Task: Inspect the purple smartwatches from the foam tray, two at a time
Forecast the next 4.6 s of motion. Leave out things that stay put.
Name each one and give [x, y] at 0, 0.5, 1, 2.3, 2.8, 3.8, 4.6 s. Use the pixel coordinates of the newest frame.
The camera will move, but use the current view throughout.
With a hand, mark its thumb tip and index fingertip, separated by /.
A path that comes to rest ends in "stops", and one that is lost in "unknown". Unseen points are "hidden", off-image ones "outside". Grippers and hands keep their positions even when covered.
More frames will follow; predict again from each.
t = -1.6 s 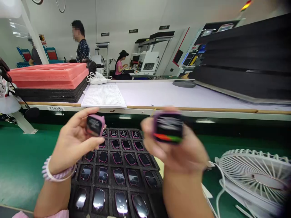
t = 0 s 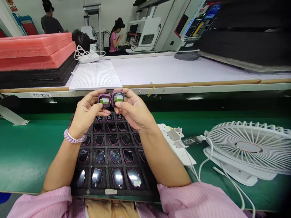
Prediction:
purple smartwatch: [105, 101] [100, 73] [99, 100] [98, 40] [100, 45] [102, 81] [98, 18]
purple smartwatch: [118, 99] [118, 70] [113, 98] [119, 37] [121, 42] [118, 80] [123, 18]
left hand: [103, 104]/[105, 90] [94, 74]/[100, 60] [95, 98]/[99, 88] [100, 52]/[97, 17] [108, 58]/[100, 24] [109, 91]/[103, 69] [109, 38]/outside
right hand: [113, 103]/[115, 92] [122, 54]/[114, 62] [108, 102]/[110, 90] [128, 19]/[116, 21] [122, 57]/[118, 26] [117, 91]/[113, 71] [115, 32]/outside

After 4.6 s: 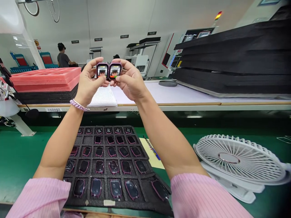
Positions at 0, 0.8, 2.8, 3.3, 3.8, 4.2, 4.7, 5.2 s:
purple smartwatch: [102, 70] [103, 90] hidden [55, 117] [88, 136] [79, 139] stops
purple smartwatch: [115, 71] [115, 90] hidden [138, 118] [103, 139] [93, 138] [90, 139] [87, 140]
left hand: [108, 79]/[103, 60] [111, 98]/[104, 81] unknown
right hand: [111, 77]/[110, 63] [114, 99]/[112, 83] unknown

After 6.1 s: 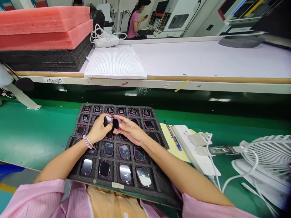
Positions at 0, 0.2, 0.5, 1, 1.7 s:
purple smartwatch: [115, 124] [118, 118] [139, 81] [129, 118] [121, 121]
left hand: [111, 124]/[111, 117] [111, 123]/[110, 115] [110, 120]/[108, 112] [112, 123]/[111, 115] [111, 124]/[110, 116]
right hand: [118, 125]/[114, 117] [118, 119]/[114, 110] [137, 77]/[133, 64] [130, 119]/[125, 109] [124, 123]/[118, 116]

